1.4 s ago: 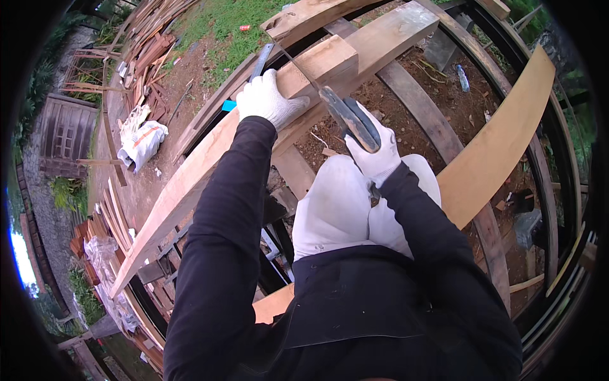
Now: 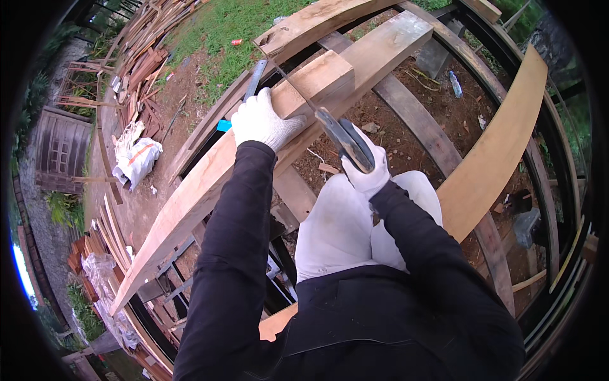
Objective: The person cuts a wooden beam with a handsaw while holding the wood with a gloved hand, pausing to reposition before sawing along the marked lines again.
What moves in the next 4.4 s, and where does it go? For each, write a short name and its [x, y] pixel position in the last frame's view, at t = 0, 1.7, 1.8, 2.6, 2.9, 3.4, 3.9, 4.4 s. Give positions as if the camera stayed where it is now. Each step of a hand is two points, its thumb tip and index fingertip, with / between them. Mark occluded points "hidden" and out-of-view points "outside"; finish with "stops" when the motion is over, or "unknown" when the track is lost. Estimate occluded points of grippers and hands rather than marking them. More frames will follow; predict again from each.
handsaw with dark handle: [319, 112] [304, 103] [306, 108] [298, 96] [381, 121] [392, 128] [414, 112] [366, 124]
long wooden beam with pencil marks: [209, 174] [209, 174] [209, 174] [209, 174] [197, 197] [210, 206] [219, 203] [217, 198]
left hand: [295, 121]/[263, 96] [296, 121]/[263, 97] [293, 122]/[260, 97] [279, 130]/[256, 109] [281, 137]/[256, 113] [294, 147]/[266, 121] [298, 158]/[270, 125] [296, 159]/[268, 125]
right hand: [344, 165]/[350, 131] [326, 145]/[332, 111] [335, 159]/[339, 124] [318, 128]/[322, 97] [404, 192]/[411, 161] [420, 193]/[429, 165] [441, 189]/[451, 163] [415, 209]/[423, 172]

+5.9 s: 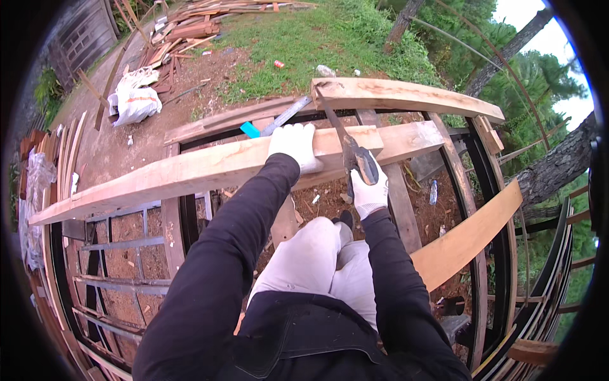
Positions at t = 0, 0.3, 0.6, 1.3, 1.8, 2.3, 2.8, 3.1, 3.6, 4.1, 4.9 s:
handsaw with dark handle: [346, 141] [351, 212] [340, 134] [344, 166] [343, 151] [341, 148] [342, 148] [359, 245] [356, 244] [352, 226] [338, 167]
left hand: [314, 160]/[306, 133] [302, 171]/[291, 141] [314, 165]/[304, 135] [308, 163]/[299, 134] [311, 164]/[300, 137] [313, 162]/[303, 136] [312, 161]/[302, 136] [304, 165]/[294, 135] [304, 165]/[293, 137] [304, 164]/[293, 137] [310, 164]/[299, 131]
right hand: [351, 178]/[362, 159] [361, 259]/[373, 231] [342, 162]/[352, 148] [358, 205]/[364, 187] [351, 190]/[361, 172] [350, 184]/[360, 167] [349, 191]/[361, 173] [369, 294]/[378, 268] [366, 284]/[375, 260] [361, 267]/[370, 243] [348, 217]/[358, 197]

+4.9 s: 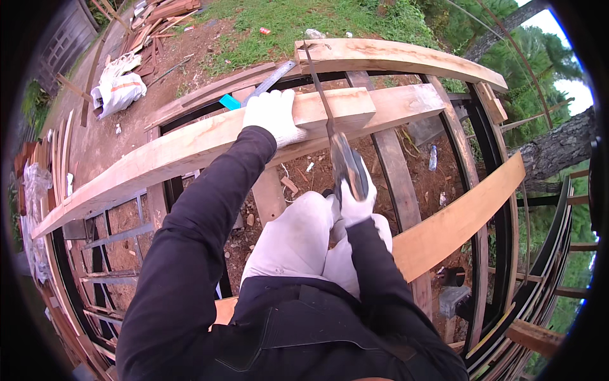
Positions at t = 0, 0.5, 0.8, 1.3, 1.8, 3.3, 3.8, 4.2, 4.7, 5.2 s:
handsaw with dark handle: [334, 133] [338, 161] [346, 185] [334, 138] [331, 120] [334, 115] [332, 125] [340, 165] [351, 189] [338, 149]
long wooden beam with pencil marks: [190, 147] [190, 147] [190, 147] [190, 147] [190, 147] [190, 147] [190, 147] [186, 156] [207, 163] [186, 150]
left hand: [302, 131]/[288, 95] [300, 130]/[288, 100] [297, 130]/[284, 98] [299, 128]/[287, 97] [303, 128]/[289, 97] [313, 127]/[293, 102] [308, 129]/[295, 99] [301, 140]/[295, 106] [298, 161]/[303, 127] [298, 131]/[289, 99]
right hand: [346, 190]/[357, 167] [352, 212]/[363, 189] [354, 231]/[365, 204] [346, 193]/[358, 167] [342, 173]/[355, 151] [338, 159]/[343, 158] [337, 161]/[342, 160] [352, 227]/[357, 215] [360, 262]/[360, 255] [347, 201]/[352, 190]

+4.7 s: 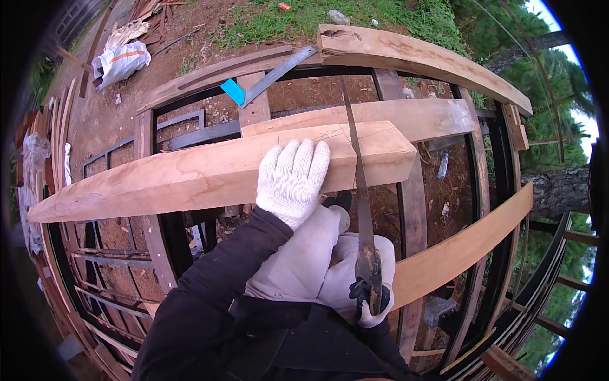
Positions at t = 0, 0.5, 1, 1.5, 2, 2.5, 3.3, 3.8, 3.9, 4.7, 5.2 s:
handsaw with dark handle: [364, 217] [361, 179] [367, 246] [356, 183] [362, 142] [360, 141] [361, 252] [361, 218] [361, 245] [362, 140] [356, 153]
long wooden beam with pencil marks: [200, 178] [176, 156] stops
left hand: [310, 183]/[323, 147] [315, 145]/[309, 102] [316, 144]/[306, 97] [316, 141]/[307, 99] [322, 141]/[310, 103] [326, 141]/[317, 101] [315, 144]/[304, 101] [317, 143]/[305, 102] [319, 143]/[307, 101] [330, 138]/[319, 99] [327, 143]/[317, 99]
right hand: [361, 300]/[361, 291] [360, 240]/[368, 228] [366, 311]/[366, 305] [365, 266]/[369, 260] [365, 224]/[371, 218] [362, 202]/[366, 195] [360, 309]/[359, 301] [360, 288]/[361, 277] [363, 292]/[363, 282] [359, 187]/[367, 180] [348, 205]/[358, 197]

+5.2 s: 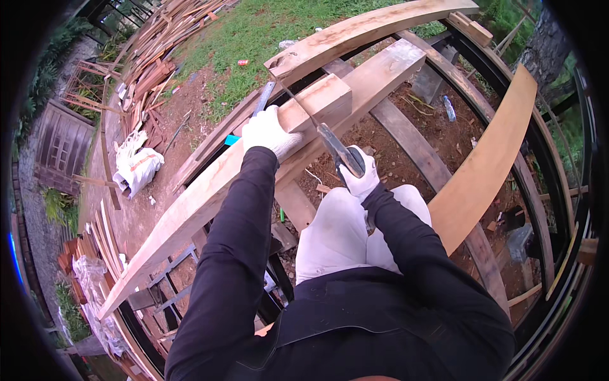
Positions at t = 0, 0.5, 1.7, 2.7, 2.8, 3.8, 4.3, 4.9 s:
handsaw with dark handle: [320, 127] [319, 124] [319, 109] [325, 113] [320, 108] [324, 116] [336, 140] [323, 120]
right hand: [339, 166]/[344, 156] [344, 173]/[347, 165] [347, 145]/[351, 134] [355, 156]/[358, 148] [345, 144]/[347, 137] [354, 158]/[357, 148] [367, 185]/[368, 175] [354, 163]/[356, 154]

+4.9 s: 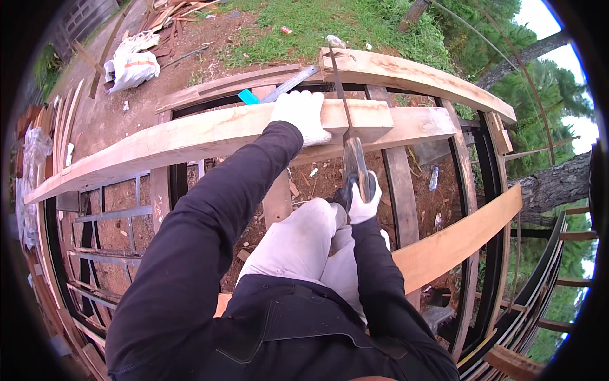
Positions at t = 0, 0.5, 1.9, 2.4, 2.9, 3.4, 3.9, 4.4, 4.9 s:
handsaw with dark handle: [350, 136] [348, 161] [350, 183] [346, 153] [349, 130] [349, 136] [347, 133] [350, 151] [353, 181]
right hand: [355, 189]/[359, 182] [353, 209]/[357, 201] [356, 235]/[357, 227] [350, 207]/[355, 198] [349, 177]/[354, 173] [349, 183]/[355, 177] [351, 182]/[356, 178] [358, 202]/[361, 195] [358, 229]/[361, 221]

